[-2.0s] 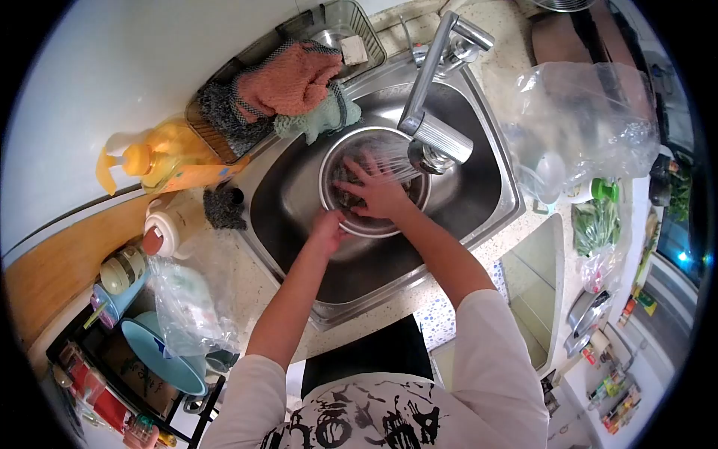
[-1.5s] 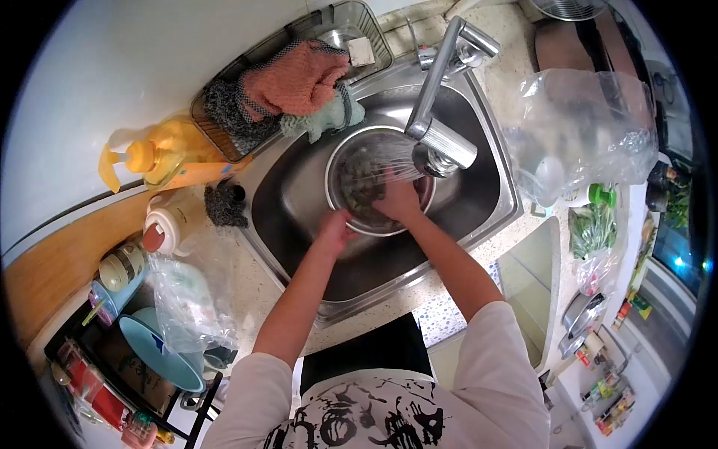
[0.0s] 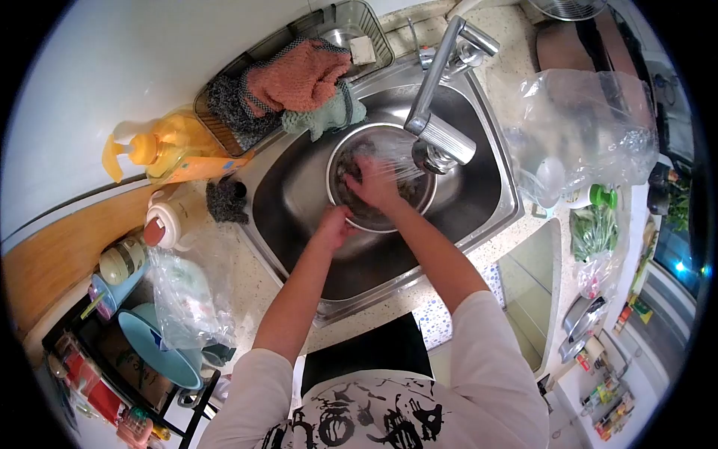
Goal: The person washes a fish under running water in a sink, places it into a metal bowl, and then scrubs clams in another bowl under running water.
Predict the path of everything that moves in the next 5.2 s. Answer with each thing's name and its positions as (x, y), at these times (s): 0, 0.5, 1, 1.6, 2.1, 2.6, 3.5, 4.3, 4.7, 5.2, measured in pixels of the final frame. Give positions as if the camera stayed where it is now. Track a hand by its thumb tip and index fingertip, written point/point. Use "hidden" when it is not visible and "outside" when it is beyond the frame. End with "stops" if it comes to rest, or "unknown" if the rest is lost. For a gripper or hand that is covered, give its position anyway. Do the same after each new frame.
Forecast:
round metal bowl: (381, 177) (382, 177) (376, 184) (376, 184) (378, 183) (378, 182) (379, 182) (368, 185) (374, 177) (376, 176)
pile of grey clams: (379, 178) (377, 178) (369, 187) (364, 187) (374, 185) (375, 184) (377, 184) (371, 179) (366, 175) (365, 175)
left hand: (351, 212)/(353, 202) (354, 214)/(348, 195) (353, 225)/(341, 198) (365, 221)/(341, 190) (368, 218)/(341, 191) (369, 218)/(339, 191) (368, 216)/(342, 191) (340, 217)/(333, 201) (343, 205)/(338, 195) (340, 203)/(337, 193)
right hand: (347, 181)/(355, 160) (365, 191)/(386, 141) (345, 187)/(368, 142) (343, 193)/(356, 152) (412, 166)/(412, 141) (403, 139)/(404, 126) (396, 146)/(398, 133) (392, 173)/(392, 147) (364, 191)/(373, 153) (373, 200)/(370, 167)

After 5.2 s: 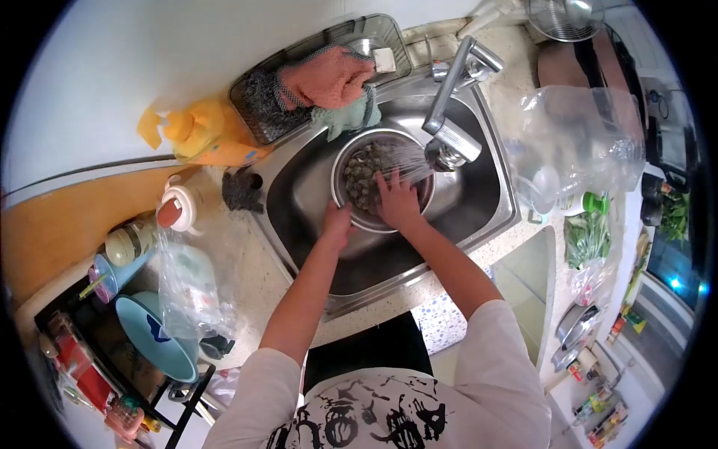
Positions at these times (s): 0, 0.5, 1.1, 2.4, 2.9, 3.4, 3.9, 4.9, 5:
left hand: (348, 204)/(345, 194) (352, 203)/(347, 194) (367, 167)/(350, 162) (363, 175)/(347, 168) (363, 169)/(367, 169) (355, 168)/(362, 165) (363, 179)/(372, 179) (378, 201)/(382, 170) (379, 201)/(386, 166)
right hand: (379, 202)/(378, 170) (376, 197)/(380, 161) (387, 173)/(412, 164) (386, 184)/(409, 178) (401, 172)/(398, 173) (406, 180)/(409, 172) (392, 183)/(384, 183) (389, 202)/(391, 167) (390, 204)/(392, 166)

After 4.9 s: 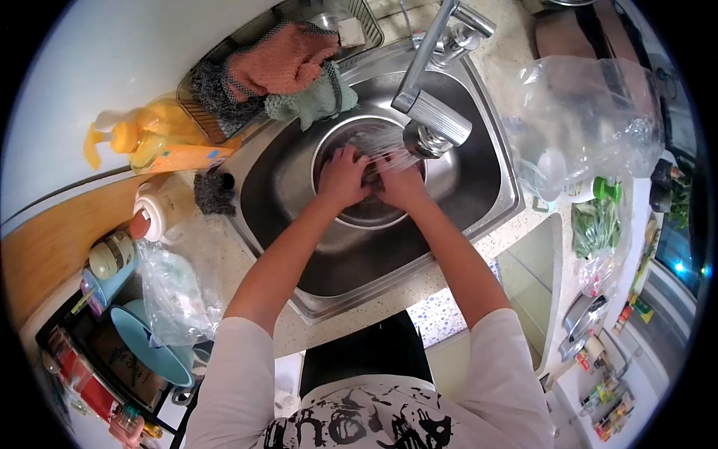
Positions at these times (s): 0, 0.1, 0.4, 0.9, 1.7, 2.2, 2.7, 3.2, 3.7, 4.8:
left hand: (364, 192)/(367, 157) (366, 192)/(371, 153) (368, 196)/(365, 155) (354, 162)/(359, 141) (343, 165)/(343, 158) (346, 151)/(360, 154) (332, 188)/(327, 171) (333, 202)/(326, 186) (341, 205)/(338, 194) (361, 213)/(348, 184)
right hand: (376, 193)/(377, 154) (378, 195)/(378, 153) (371, 193)/(379, 152) (382, 164)/(383, 152) (390, 170)/(404, 159) (387, 160)/(384, 153) (383, 211)/(379, 181) (410, 200)/(406, 177) (372, 178)/(387, 146) (354, 161)/(375, 128)

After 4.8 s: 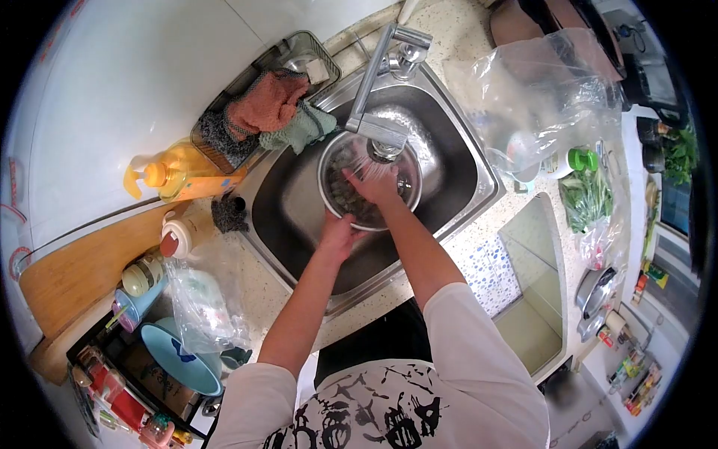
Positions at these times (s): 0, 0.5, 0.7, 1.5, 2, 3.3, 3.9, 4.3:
round metal bowl: (370, 180) (373, 175) (374, 174) (379, 166) (381, 165) (361, 181) stops
left hand: (355, 218)/(342, 195) (361, 214)/(342, 190) (365, 210)/(344, 187) (377, 199)/(350, 178) (379, 198)/(353, 177) (337, 212)/(330, 199) (340, 215)/(323, 196) (339, 217)/(320, 196)
right hand: (344, 174)/(358, 143) (346, 172)/(359, 145) (347, 172)/(357, 144) (352, 174)/(355, 148) (357, 175)/(357, 149) (361, 207)/(346, 186) (350, 213)/(337, 196) (372, 204)/(366, 189)

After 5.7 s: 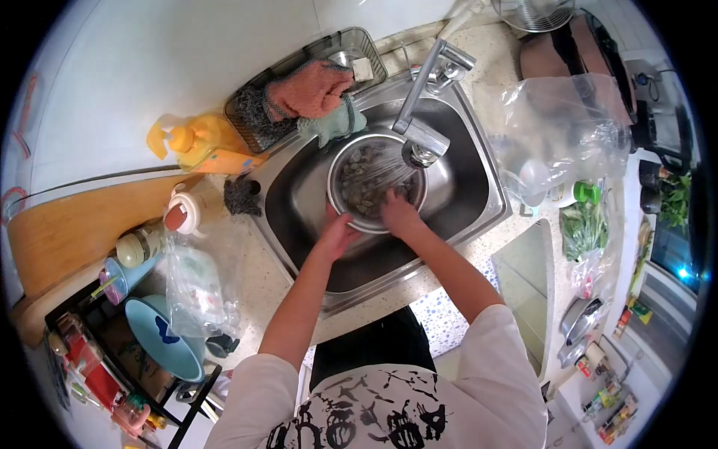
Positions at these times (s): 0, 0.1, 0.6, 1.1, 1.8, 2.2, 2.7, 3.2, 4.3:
left hand: (352, 217)/(337, 195) (352, 216)/(337, 195) (352, 216)/(337, 195) (352, 217)/(335, 195) (342, 222)/(326, 205) (331, 236)/(318, 213) (331, 258)/(319, 230) (332, 260)/(321, 233) (341, 218)/(321, 205)
right hand: (386, 214)/(385, 204) (375, 213)/(377, 207) (362, 198)/(353, 177) (374, 222)/(366, 205) (417, 206)/(407, 187) (435, 134)/(423, 102) (417, 106)/(408, 88) (416, 106)/(410, 92) (422, 177)/(425, 160)

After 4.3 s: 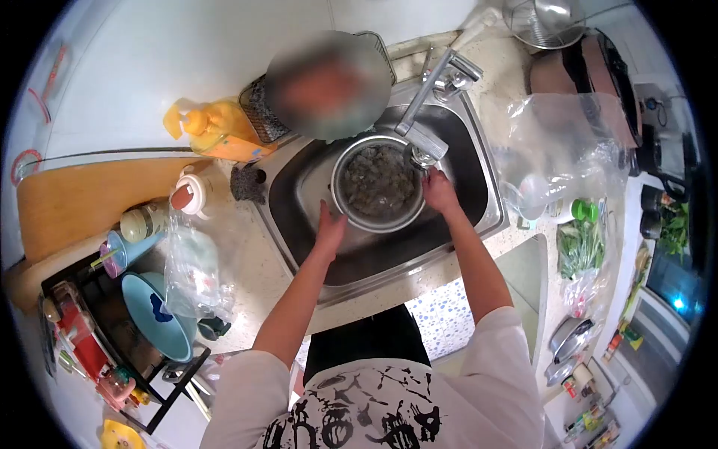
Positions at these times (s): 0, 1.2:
round metal bowl: (379, 183) (286, 295)
pile of grey clams: (378, 183) (275, 304)
left hand: (341, 215)/(323, 200) (248, 328)/(239, 312)
right hand: (425, 182)/(429, 166) (342, 288)/(337, 276)

